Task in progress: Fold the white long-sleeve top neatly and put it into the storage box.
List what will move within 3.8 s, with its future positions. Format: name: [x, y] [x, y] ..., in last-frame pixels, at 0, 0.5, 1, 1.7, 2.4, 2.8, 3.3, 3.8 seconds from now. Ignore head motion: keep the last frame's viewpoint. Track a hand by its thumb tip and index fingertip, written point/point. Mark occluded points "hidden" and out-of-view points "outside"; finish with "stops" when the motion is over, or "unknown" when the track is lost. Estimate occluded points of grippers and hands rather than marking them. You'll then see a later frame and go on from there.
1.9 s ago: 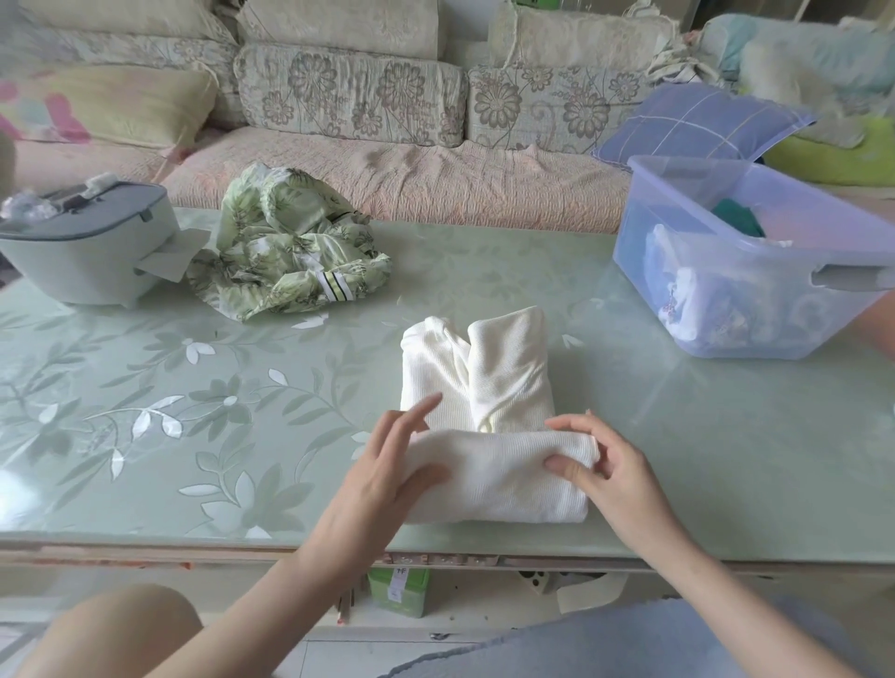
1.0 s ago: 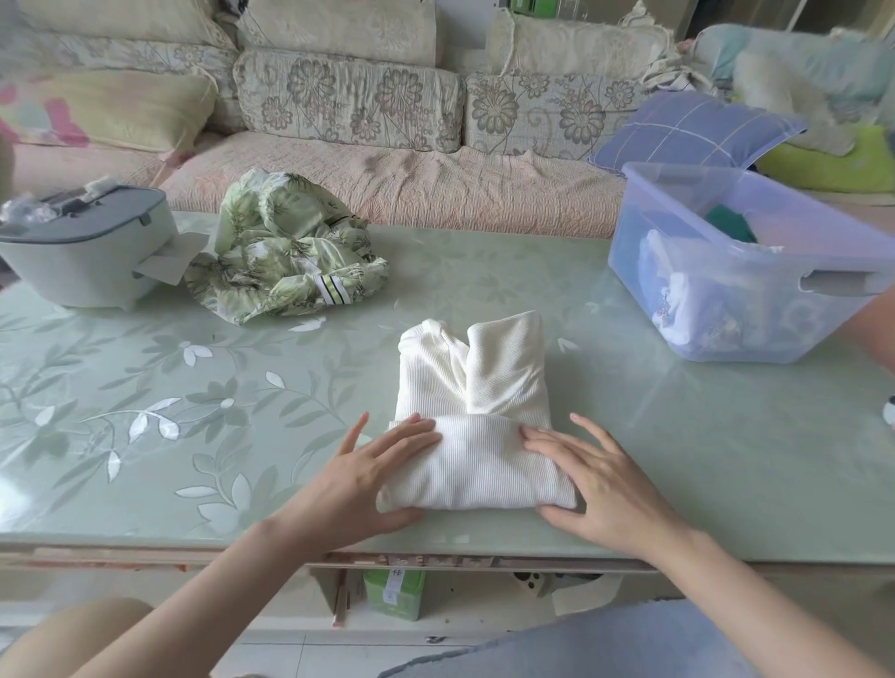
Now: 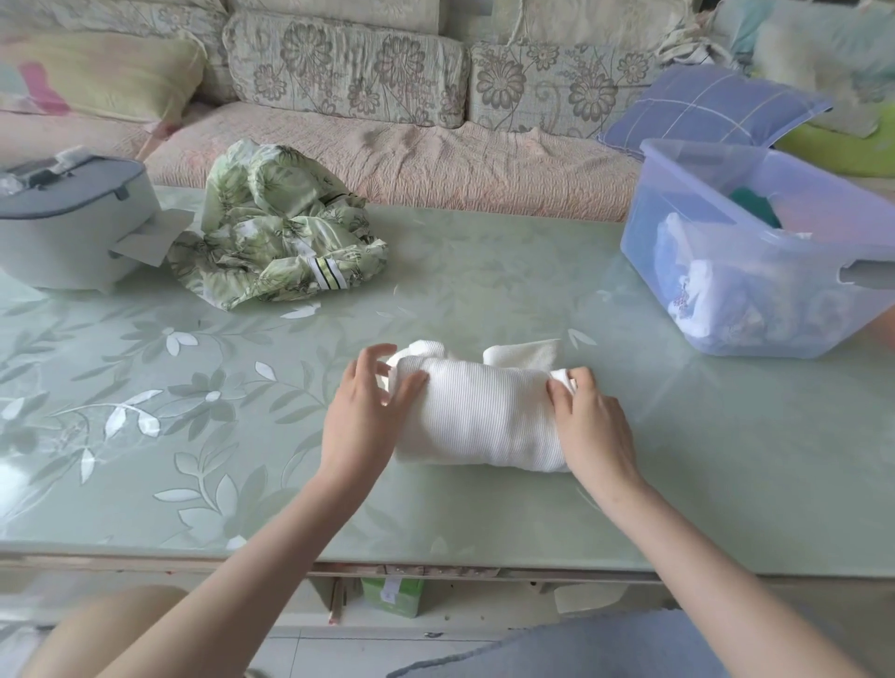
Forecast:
white long-sleeve top: [480, 408] [476, 395] [481, 392] [484, 387] [477, 349] [478, 292] [718, 71] outside
left hand: [422, 366]/[396, 341] [416, 366]/[401, 352] [464, 435]/[461, 365] [420, 430]/[448, 361] [437, 358]/[436, 323] [447, 296]/[438, 280] [676, 77]/[657, 70] [866, 132]/[835, 127]
right hand: [557, 376]/[565, 380] [549, 346]/[557, 350] [512, 394]/[509, 354] [507, 422]/[507, 351] [502, 373]/[511, 350] [503, 307]/[517, 286] [762, 83]/[784, 56] outside

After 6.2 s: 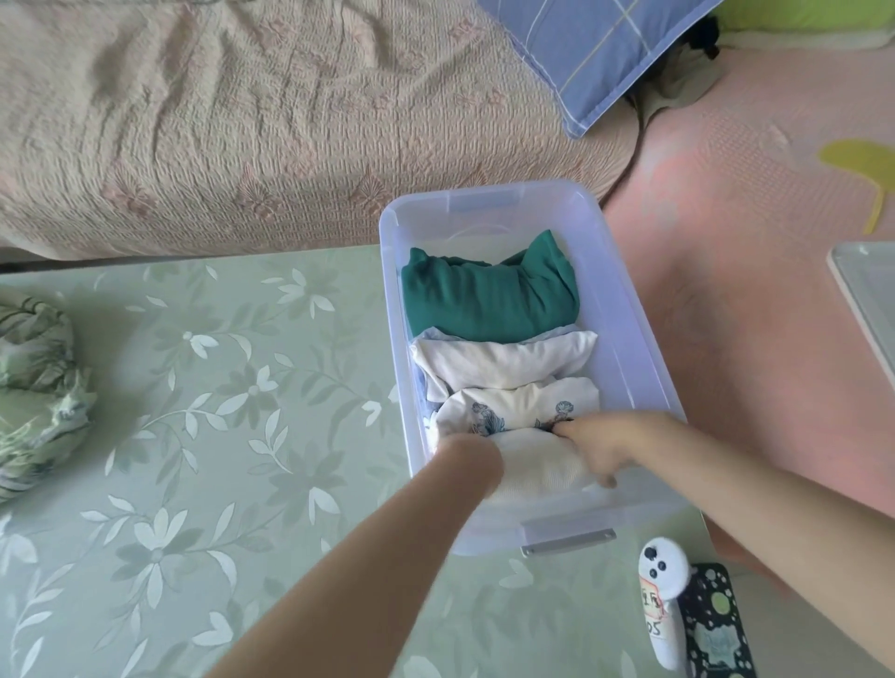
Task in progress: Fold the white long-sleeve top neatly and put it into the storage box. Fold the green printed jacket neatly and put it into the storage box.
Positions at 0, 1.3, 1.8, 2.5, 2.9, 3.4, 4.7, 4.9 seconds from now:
white long-sleeve top: [538, 464] [541, 464] [531, 464] [526, 468] [533, 463] [491, 499] hidden hidden
green printed jacket: [38, 391] [38, 391] [38, 391] [38, 391] [38, 391] [38, 391] [8, 376] outside
left hand: [484, 483]/[485, 452] [507, 470]/[508, 422] [476, 474]/[501, 437] [459, 427]/[458, 404] [475, 466]/[493, 426] [380, 434]/[404, 398] outside [6, 497]/outside
right hand: [598, 479]/[552, 441] [595, 463]/[565, 429] [589, 467]/[547, 429] [570, 416]/[548, 370] [595, 449]/[562, 432] [461, 456]/[458, 399] [28, 464]/[20, 414] [52, 457]/[42, 437]

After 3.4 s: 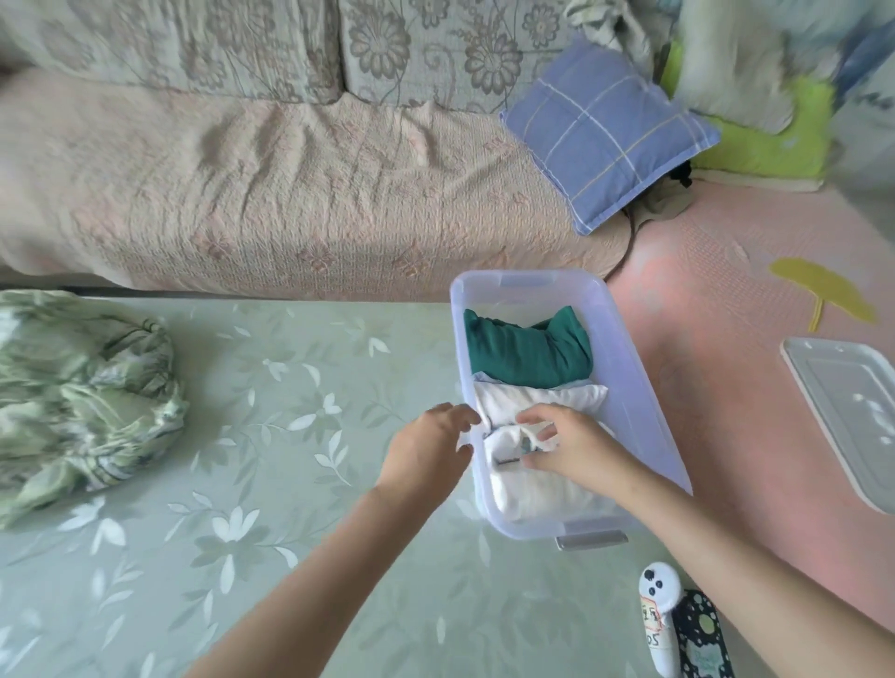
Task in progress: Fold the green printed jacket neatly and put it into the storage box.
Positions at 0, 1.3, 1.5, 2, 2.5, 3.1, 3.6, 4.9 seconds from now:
green printed jacket: [81, 398] [126, 369] [118, 361] [190, 416] [241, 463] [265, 484] [245, 500] [286, 496]
left hand: [462, 437]/[478, 414] [69, 483]/[74, 464] [100, 485]/[91, 506] [141, 614]/[134, 610] [139, 661]/[104, 610] [21, 638]/[51, 583] [40, 645]/[60, 617] [143, 652]/[154, 607]
right hand: [517, 460]/[513, 420] [123, 458]/[123, 415] [142, 454]/[135, 436] [217, 568]/[219, 567] [175, 627]/[180, 580] [197, 651]/[228, 630] [174, 535]/[164, 534] [220, 582]/[237, 536]

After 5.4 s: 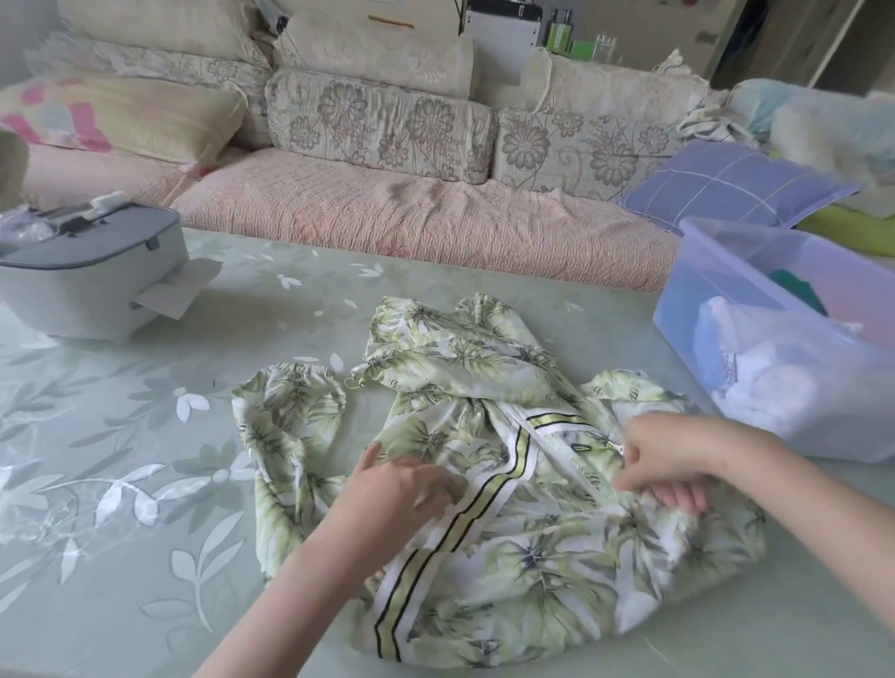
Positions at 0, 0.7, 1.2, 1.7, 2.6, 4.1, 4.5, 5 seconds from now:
green printed jacket: [489, 482] [466, 480] [443, 472] [462, 477] [477, 471] [505, 484] [484, 470] [477, 443]
left hand: [457, 490]/[463, 468] [413, 430]/[420, 423] [380, 367]/[379, 360] [336, 296]/[316, 257] [350, 297]/[346, 268] [450, 502]/[470, 488] [424, 361]/[448, 333] [409, 390]/[377, 378]
right hand: [619, 483]/[648, 496] [447, 416]/[405, 429] [489, 560]/[442, 505] [537, 447]/[512, 432] [518, 364]/[531, 315] [453, 464]/[451, 393] [433, 460]/[418, 407] [542, 532]/[503, 548]

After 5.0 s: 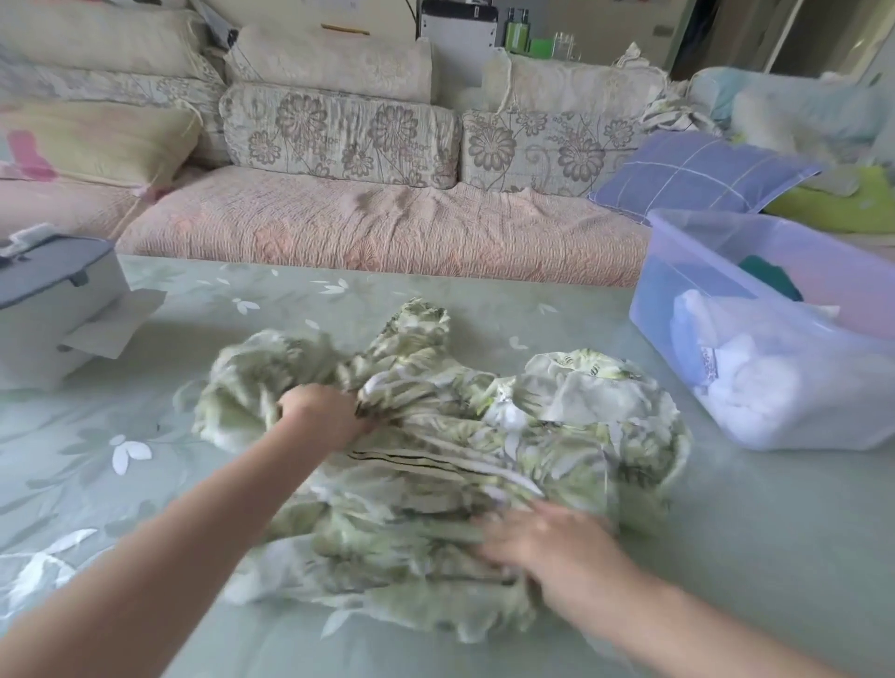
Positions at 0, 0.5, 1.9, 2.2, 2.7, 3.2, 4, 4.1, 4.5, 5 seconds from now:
green printed jacket: [447, 468] [454, 496] [418, 480] [394, 471] [384, 468] [383, 459] [380, 477] [386, 481] [409, 512] [410, 519]
left hand: [373, 415]/[340, 403] [418, 441]/[387, 439] [271, 455]/[247, 438] [195, 348]/[171, 354] [403, 601]/[365, 489] [293, 446]/[300, 401] [311, 576]/[330, 500] [317, 604]/[338, 518] [354, 677]/[370, 565] outside/[319, 619]
right hand: [520, 568]/[479, 588] [511, 385]/[501, 400] [546, 435]/[559, 431] [645, 383]/[635, 361] [486, 468]/[470, 433] [525, 431]/[508, 434] [518, 407]/[510, 427] [533, 426]/[527, 420] [529, 629]/[531, 609] outside/[495, 589]

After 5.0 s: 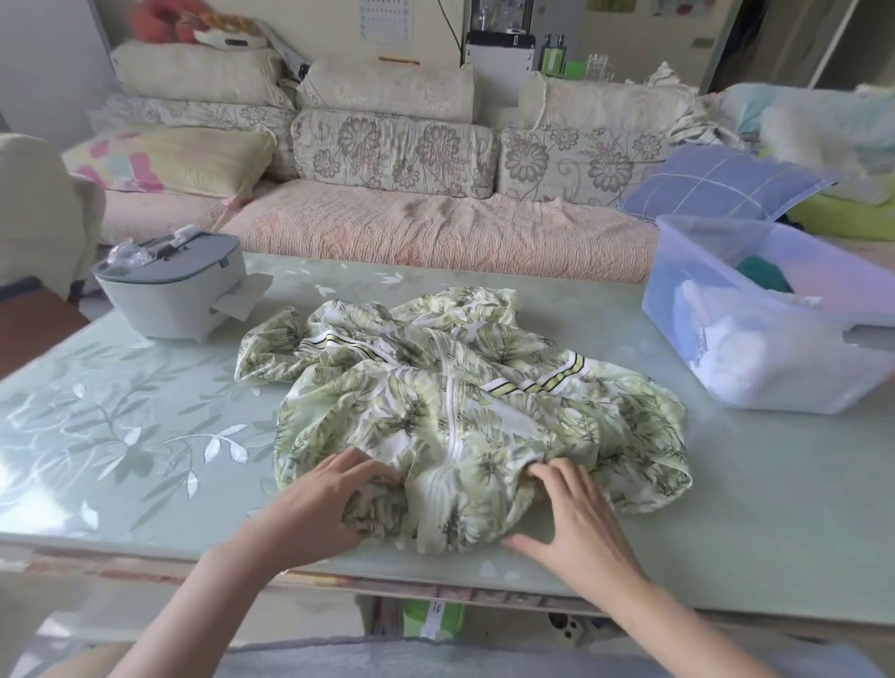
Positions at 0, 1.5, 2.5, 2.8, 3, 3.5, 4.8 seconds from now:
green printed jacket: [461, 417] [466, 462] [461, 463] [461, 460] [462, 465] [462, 470] [454, 482]
left hand: [372, 529]/[402, 473] [298, 474]/[273, 451] [368, 502]/[362, 465] [377, 544]/[368, 491] [302, 519]/[312, 492] [273, 627]/[288, 602] [349, 540]/[335, 528]
right hand: [496, 538]/[517, 467] [623, 467]/[656, 479] [511, 564]/[516, 509] [530, 589]/[528, 566] [537, 562]/[533, 535] [371, 676]/[341, 543] [345, 576]/[365, 592]

